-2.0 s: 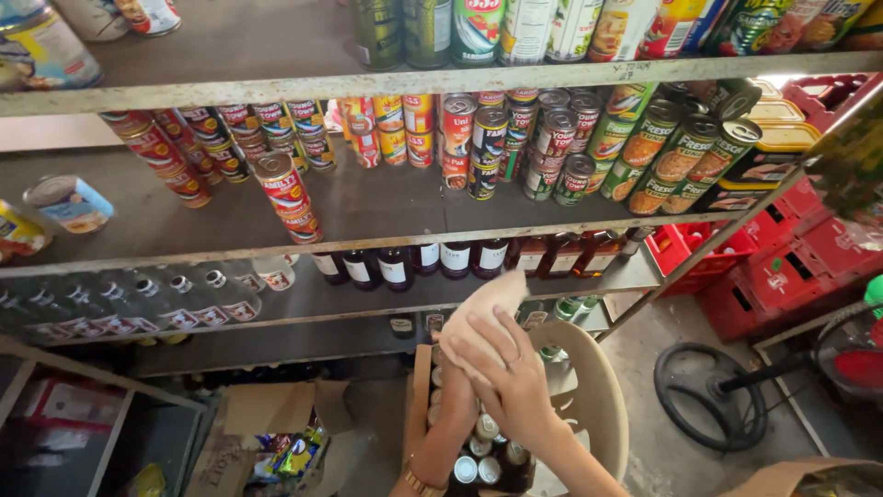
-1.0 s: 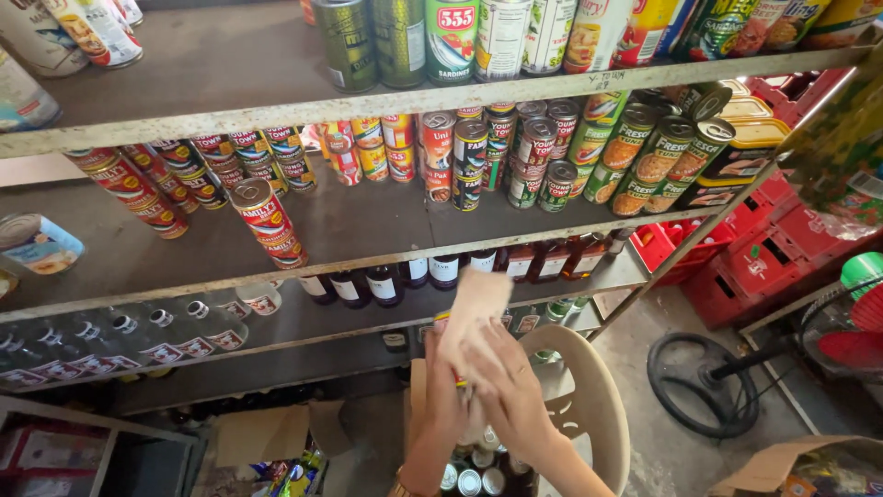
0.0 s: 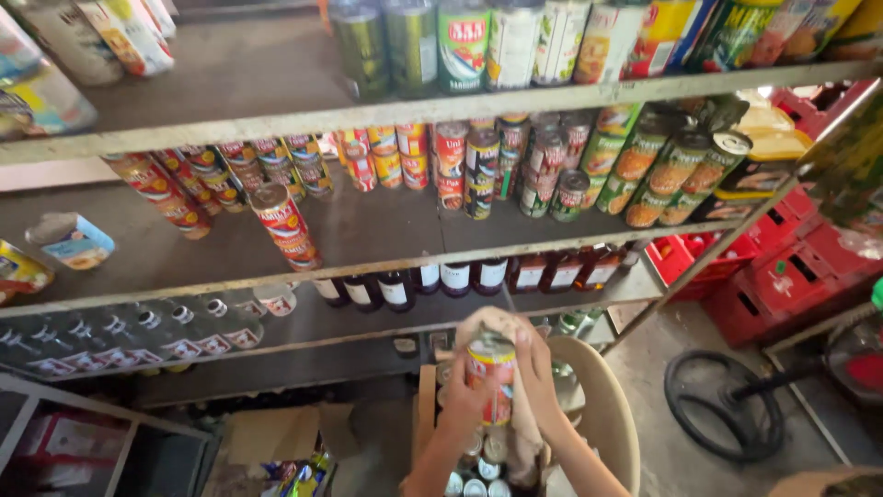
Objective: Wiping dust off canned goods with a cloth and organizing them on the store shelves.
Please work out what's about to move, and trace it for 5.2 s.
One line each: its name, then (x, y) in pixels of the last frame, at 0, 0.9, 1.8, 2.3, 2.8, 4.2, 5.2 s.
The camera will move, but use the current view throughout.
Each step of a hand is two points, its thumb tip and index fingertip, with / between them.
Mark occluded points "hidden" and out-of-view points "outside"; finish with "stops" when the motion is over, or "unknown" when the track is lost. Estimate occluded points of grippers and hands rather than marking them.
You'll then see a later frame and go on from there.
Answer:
beige cloth: (508, 345) (488, 364) (474, 349) (452, 357) (461, 367) (501, 365) (546, 359)
red Family's sardine can: (490, 377) (482, 398) (460, 377) hidden hidden (470, 367) (464, 368)
left hand: (469, 355)/(482, 348) (519, 412)/(490, 350) (427, 357)/(447, 344) (462, 354)/(454, 334) (426, 348)/(453, 335) (449, 347)/(470, 343) (483, 387)/(454, 344)
right hand: (527, 329)/(514, 314) (499, 401)/(479, 346) (477, 345)/(471, 325) (483, 414)/(453, 387) (501, 421)/(471, 388) (512, 380)/(487, 355) (543, 354)/(555, 310)

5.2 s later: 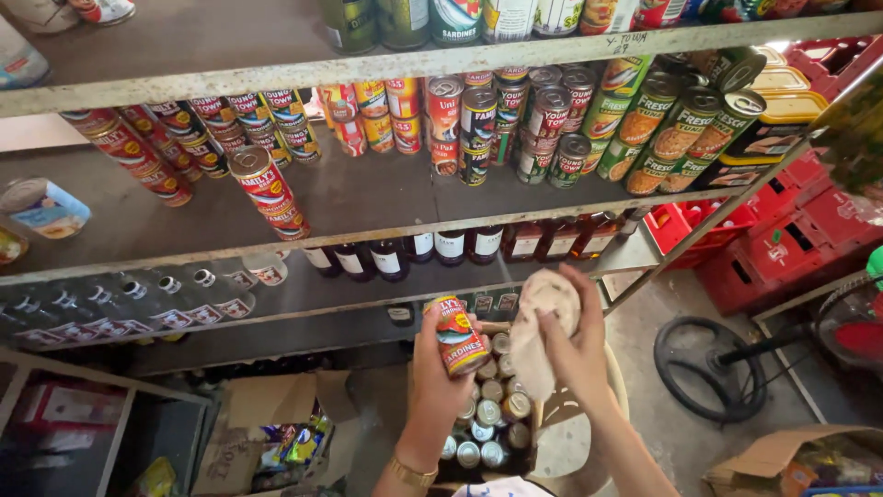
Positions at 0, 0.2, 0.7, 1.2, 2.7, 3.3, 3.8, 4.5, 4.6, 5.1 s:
beige cloth: (541, 324) (460, 333) (485, 324) (504, 311) (499, 253) (470, 204) stops
red Family's sardine can: (457, 335) (456, 332) (456, 323) (472, 340) (464, 254) (369, 205) (227, 132) (200, 125) (200, 128) (225, 142)
left hand: (477, 354)/(446, 311) (443, 313)/(463, 306) (428, 314)/(454, 307) (443, 310)/(470, 315) (463, 249)/(464, 242) (382, 220)/(351, 197) (206, 183)/(185, 165) (212, 173)/(193, 156) (212, 175)/(193, 157) (272, 230)/(242, 214)
right hand: (538, 320)/(552, 275) (473, 349)/(482, 292) (485, 328)/(502, 286) (509, 311)/(509, 282) (488, 248)/(510, 222) (391, 236)/(388, 196) (230, 173)/(235, 133) (201, 159)/(209, 120) (203, 162)/(213, 119) (298, 231)/(290, 199)

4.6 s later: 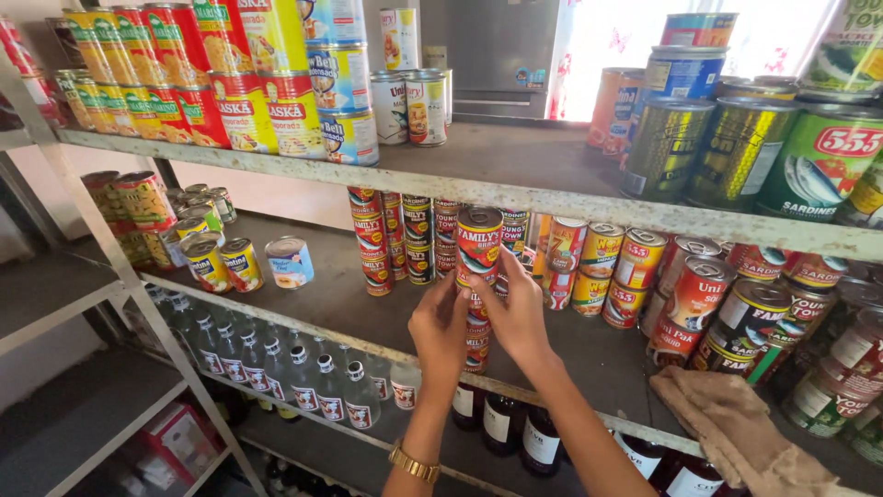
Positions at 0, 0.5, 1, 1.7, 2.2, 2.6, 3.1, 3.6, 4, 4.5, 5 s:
beige cloth: (731, 428) (731, 428) (745, 423) outside outside outside (773, 478) outside outside outside outside
red Family's sardine can: (477, 246) (495, 264) stops
black Family's sardine can: (748, 315) (748, 315) (748, 315) (748, 315) (748, 315) (748, 315) (748, 315) (781, 368) (819, 377) (865, 455) outside
black Family's sardine can: (720, 359) (720, 359) (720, 359) (720, 359) (720, 359) (720, 359) (740, 384) (728, 417) (736, 415) (745, 413) (745, 413)
left hand: (465, 290)/(455, 268) (489, 364)/(468, 336) (728, 452)/(728, 412) outside outside outside/(879, 436) (733, 394)/(724, 363) (753, 414)/(728, 373) (848, 413)/(785, 350) outside/(813, 434) outside
right hand: (470, 277)/(494, 242) (512, 376)/(516, 339) (826, 465)/(861, 419) outside outside outside (779, 431)/(785, 372) (777, 462)/(784, 404) outside/(860, 454) outside outside

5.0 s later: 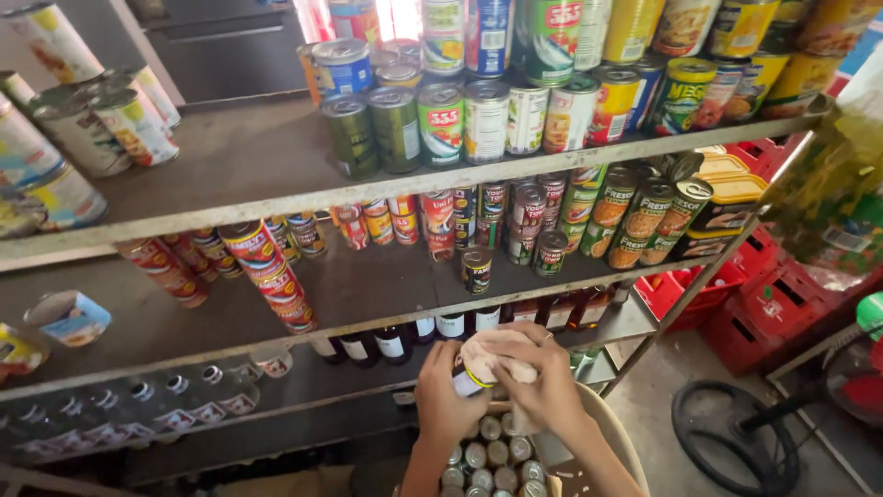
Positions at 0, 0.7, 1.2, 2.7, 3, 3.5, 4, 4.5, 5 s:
beige cloth: (499, 355) (512, 414) (504, 435) (523, 404) (512, 406) (493, 410) (492, 415) (494, 425) (452, 413)
black Family's sardine can: (472, 374) (476, 411) (464, 425) (483, 421) (461, 396) (460, 390) (454, 390) (447, 398) (447, 396)
left hand: (491, 379)/(467, 349) (493, 443)/(479, 393) (490, 438)/(463, 404) (518, 437)/(477, 403) (435, 376)/(455, 373) (438, 381)/(450, 382) (434, 380)/(444, 379) (426, 392)/(434, 389) (427, 405)/(447, 381)
right hand: (493, 368)/(487, 342) (502, 427)/(495, 404) (499, 448)/(489, 424) (515, 411)/(511, 386) (507, 421)/(500, 389) (491, 432)/(481, 406) (491, 434)/(476, 410) (482, 450)/(466, 432) (445, 451)/(434, 411)

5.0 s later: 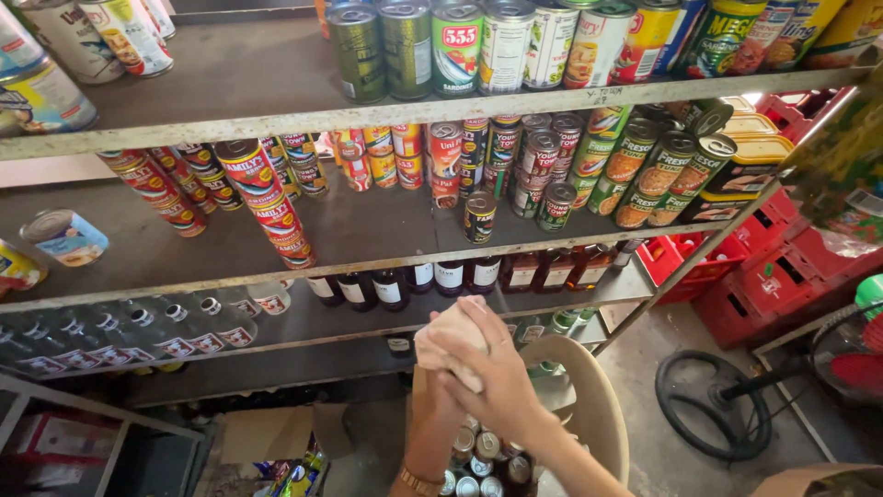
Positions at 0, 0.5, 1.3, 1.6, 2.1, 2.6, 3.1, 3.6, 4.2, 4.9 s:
beige cloth: (453, 340) (475, 357) (481, 326) (470, 356) (484, 336) (489, 319) (489, 318) (464, 364) (481, 338) (488, 331)
black Family's sardine can: (447, 328) (448, 325) (468, 358) (441, 328) (453, 335) (467, 347) (467, 352) (455, 336) (459, 341) (462, 344)
left hand: (426, 337)/(447, 316) (418, 318)/(445, 314) (438, 324)/(449, 324) (409, 315)/(440, 315) (429, 311)/(448, 311) (443, 319)/(468, 323) (443, 324)/(459, 319) (428, 326)/(458, 335) (444, 328)/(457, 327) (437, 334)/(463, 334)
right hand: (443, 375)/(435, 336) (476, 378)/(466, 356) (477, 335)/(472, 316) (465, 366)/(460, 345) (478, 328)/(474, 317) (483, 316)/(482, 292) (483, 314)/(481, 290) (463, 381)/(458, 350) (476, 342)/(474, 314) (482, 328)/(486, 309)

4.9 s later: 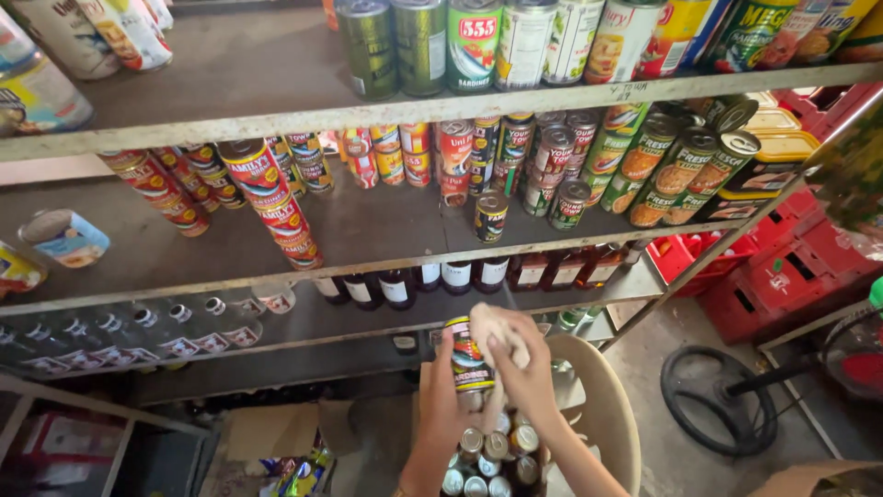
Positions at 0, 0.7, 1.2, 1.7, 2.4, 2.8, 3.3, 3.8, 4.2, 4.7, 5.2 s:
beige cloth: (497, 342) (489, 388) (503, 378) (508, 357) (514, 383) (526, 378) (529, 373) (521, 384) (507, 391) (501, 380) (467, 333)
black Family's sardine can: (469, 355) (460, 365) (469, 379) (471, 373) (471, 381) (478, 381) (476, 376) (467, 368) (463, 367) (450, 364) hidden
left hand: (444, 345)/(469, 344) (435, 349)/(463, 348) (460, 355)/(464, 341) (505, 393)/(481, 341) (502, 407)/(483, 352) (502, 405)/(483, 354) (484, 383)/(457, 340) (434, 349)/(472, 352) (428, 350)/(455, 354) (454, 362)/(456, 369) (479, 375)/(456, 330)
right hand: (491, 340)/(494, 320) (482, 394)/(489, 371) (495, 373)/(498, 349) (499, 385)/(496, 347) (532, 411)/(497, 379) (529, 394)/(508, 370) (524, 396)/(515, 364) (524, 405)/(500, 382) (516, 419)/(485, 395) (512, 406)/(486, 391) (474, 367)/(466, 330)

